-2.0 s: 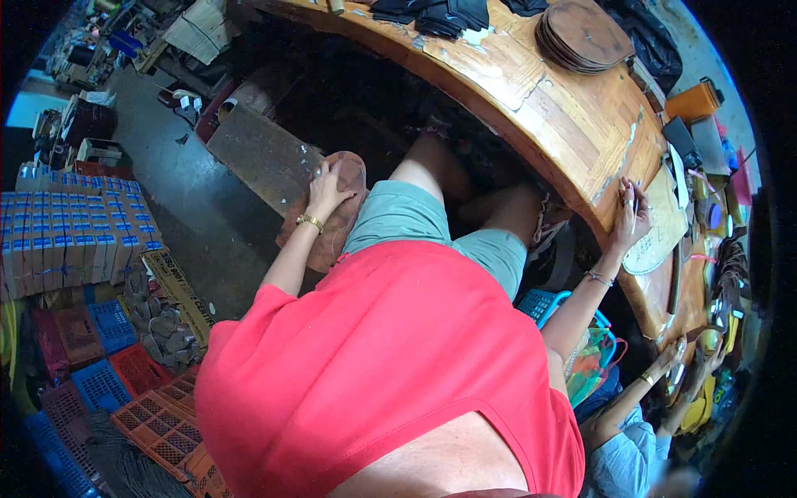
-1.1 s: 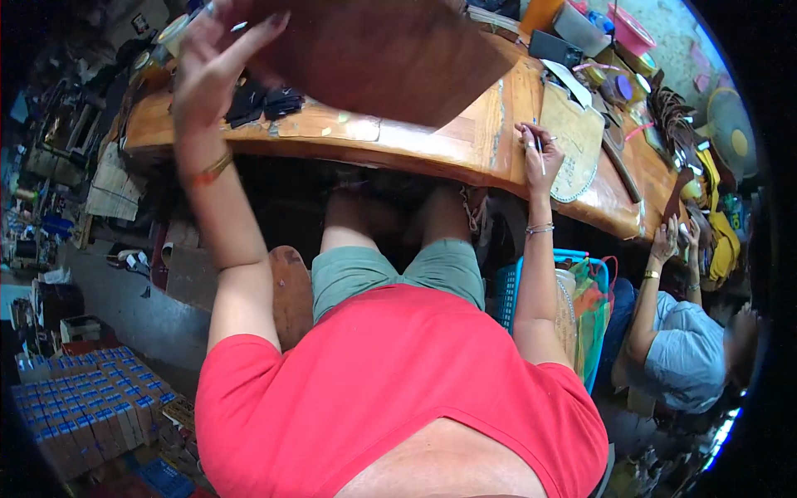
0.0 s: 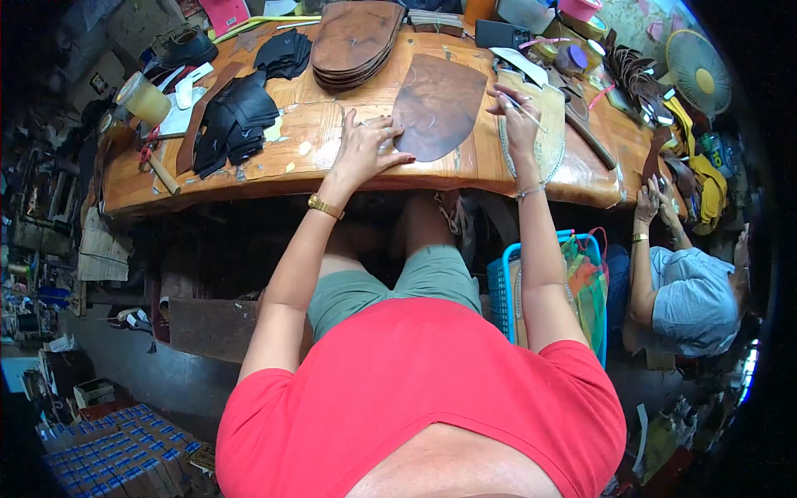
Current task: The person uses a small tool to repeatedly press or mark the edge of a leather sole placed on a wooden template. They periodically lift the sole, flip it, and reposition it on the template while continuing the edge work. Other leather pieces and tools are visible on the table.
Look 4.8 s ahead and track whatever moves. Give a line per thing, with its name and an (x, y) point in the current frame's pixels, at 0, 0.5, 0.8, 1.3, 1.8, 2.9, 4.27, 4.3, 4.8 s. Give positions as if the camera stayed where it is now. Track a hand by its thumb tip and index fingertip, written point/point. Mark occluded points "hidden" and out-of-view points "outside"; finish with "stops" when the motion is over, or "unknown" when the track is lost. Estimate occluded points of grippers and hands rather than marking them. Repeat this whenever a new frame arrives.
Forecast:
brown leather piece: (438, 107) (437, 109) (437, 108) (437, 105) (442, 107) (430, 63) hidden hidden hidden
tan template with perforated edge: (537, 129) (537, 129) (537, 129) (537, 129) (530, 127) (441, 117) (440, 111) stops
thin marking pen: (524, 113) (489, 100) (487, 101) (555, 101) (566, 152) (500, 118) (502, 136) stops
left hand: (411, 160)/(398, 132) (416, 163)/(403, 140) (417, 162)/(403, 143) (416, 158)/(407, 150) (443, 163)/(442, 158) (415, 156)/(398, 123) (416, 161)/(410, 102) stops
right hand: (501, 93)/(496, 85) (476, 90)/(474, 97) (476, 94)/(476, 102) (542, 87)/(535, 82) (548, 143)/(565, 150) (476, 114)/(492, 118) (474, 153)/(490, 132) stops

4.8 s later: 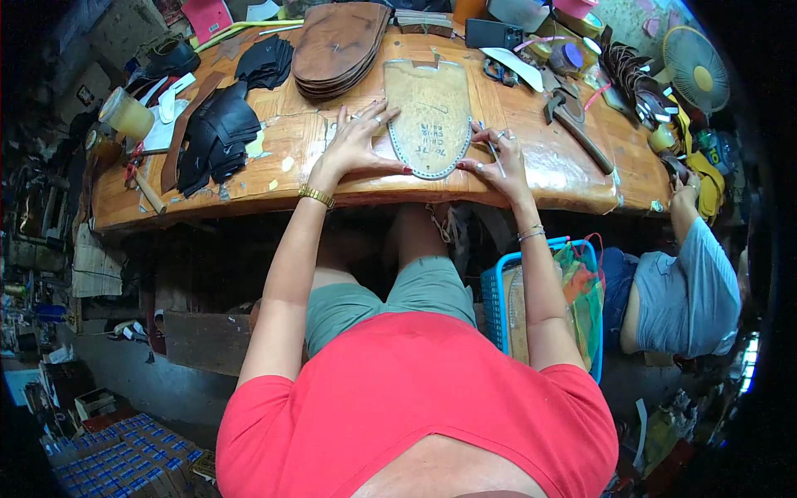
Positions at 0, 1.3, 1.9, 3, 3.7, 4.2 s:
thin marking pen: (493, 149) (492, 147) (491, 147) (494, 149) (483, 92) (475, 87)
left hand: (401, 172)/(397, 111) (406, 166)/(396, 111) (419, 143)/(396, 111) (419, 145)/(399, 113) (417, 145)/(407, 97) (416, 147)/(416, 86)
right hand: (463, 163)/(480, 144) (463, 164)/(479, 143) (462, 163)/(479, 143) (462, 166)/(480, 144) (458, 99)/(469, 89) (450, 95)/(463, 86)

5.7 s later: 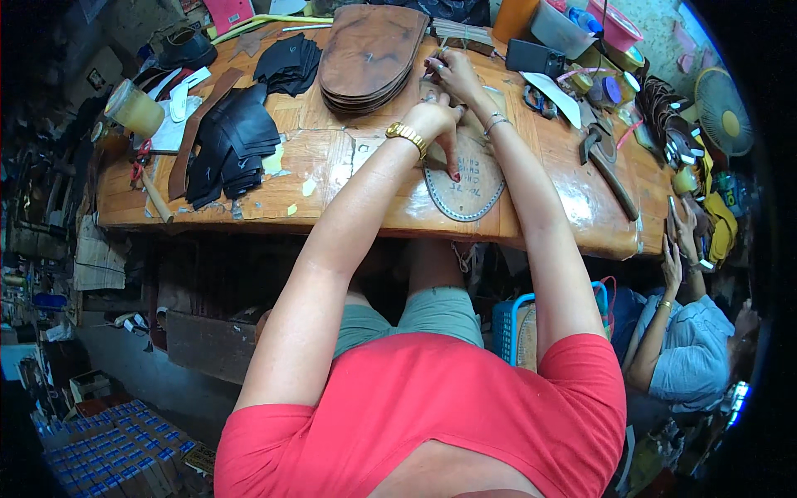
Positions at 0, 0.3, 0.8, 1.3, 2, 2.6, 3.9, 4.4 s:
thin marking pen: (436, 59) (462, 61) (443, 56) (464, 59) (489, 74) (488, 66) (524, 146) (519, 150)
right hand: (426, 60)/(428, 63) (449, 60)/(447, 63) (430, 60)/(430, 63) (451, 67)/(452, 71) (479, 77)/(480, 80) (483, 67)/(484, 70) (523, 139)/(516, 142) (512, 146)/(511, 147)

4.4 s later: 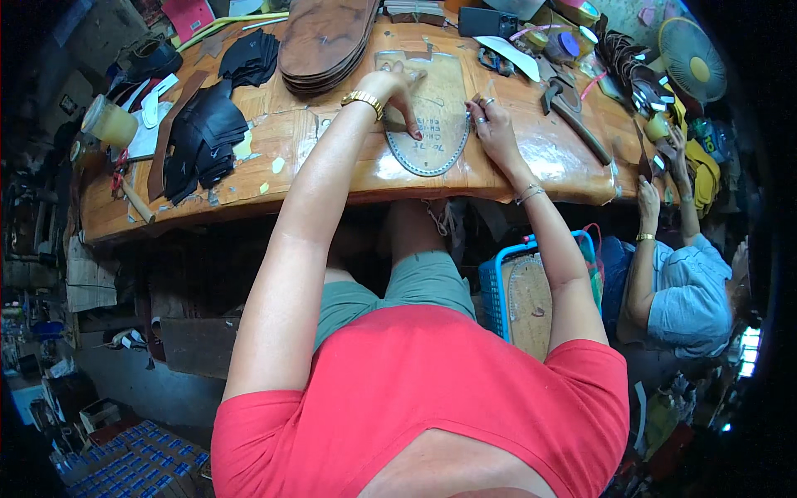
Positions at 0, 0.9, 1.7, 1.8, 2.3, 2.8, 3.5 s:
thin marking pen: (479, 107) (480, 116) (479, 124) (480, 125) (475, 133) (476, 137) (483, 133)
right hand: (471, 103)/(471, 106) (475, 111)/(470, 117) (471, 121)/(468, 128) (473, 121)/(470, 127) (466, 132)/(464, 136) stops

